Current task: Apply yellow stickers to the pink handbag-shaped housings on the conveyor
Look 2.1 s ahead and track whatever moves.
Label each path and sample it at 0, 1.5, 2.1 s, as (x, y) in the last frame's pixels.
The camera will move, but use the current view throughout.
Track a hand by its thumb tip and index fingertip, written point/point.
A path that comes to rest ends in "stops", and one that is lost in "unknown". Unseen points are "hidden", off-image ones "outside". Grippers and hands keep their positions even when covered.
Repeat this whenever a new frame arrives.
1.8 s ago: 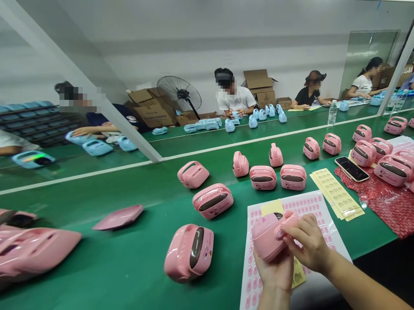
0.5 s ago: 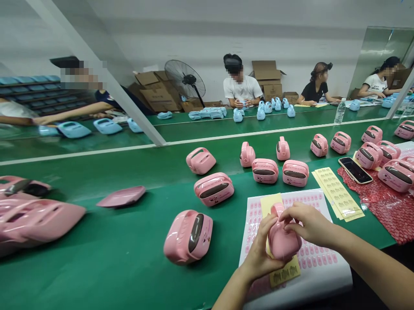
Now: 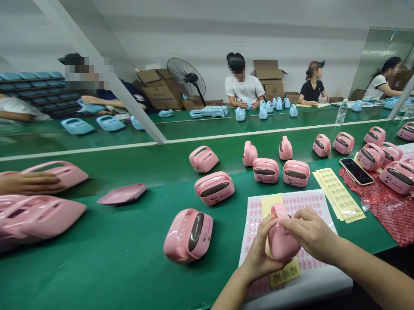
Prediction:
right hand: (290, 229)/(278, 228) (287, 229)/(283, 213) (292, 217)/(288, 211)

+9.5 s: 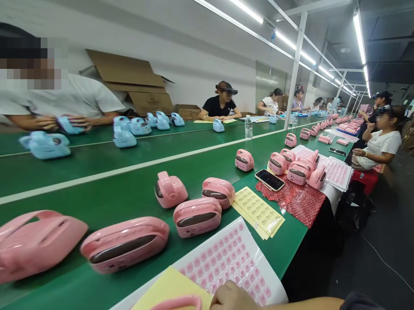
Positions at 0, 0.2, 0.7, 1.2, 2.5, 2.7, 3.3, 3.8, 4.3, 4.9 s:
yellow sticker sheet: (175, 291) (175, 291) outside outside outside outside outside outside outside outside

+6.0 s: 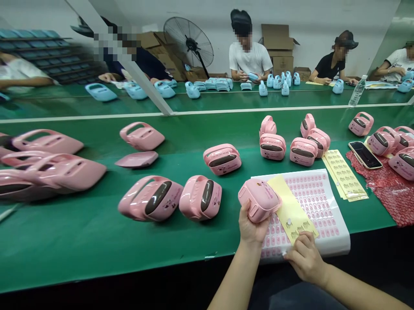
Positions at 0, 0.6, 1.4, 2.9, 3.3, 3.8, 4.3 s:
pink handbag-shaped housing: (259, 199) (268, 204) (268, 207) (265, 199) (281, 208) stops
left hand: (248, 199)/(252, 187) (254, 207)/(266, 191) (257, 209)/(269, 192) (262, 207)/(262, 188) (280, 228)/(274, 196) (285, 225)/(277, 197) (285, 224)/(277, 196)
right hand: (289, 253)/(285, 259) (276, 205)/(279, 210) (292, 198)/(286, 195) (297, 180)/(294, 182) (289, 198)/(284, 189) (286, 204)/(281, 194) (287, 201)/(281, 204)

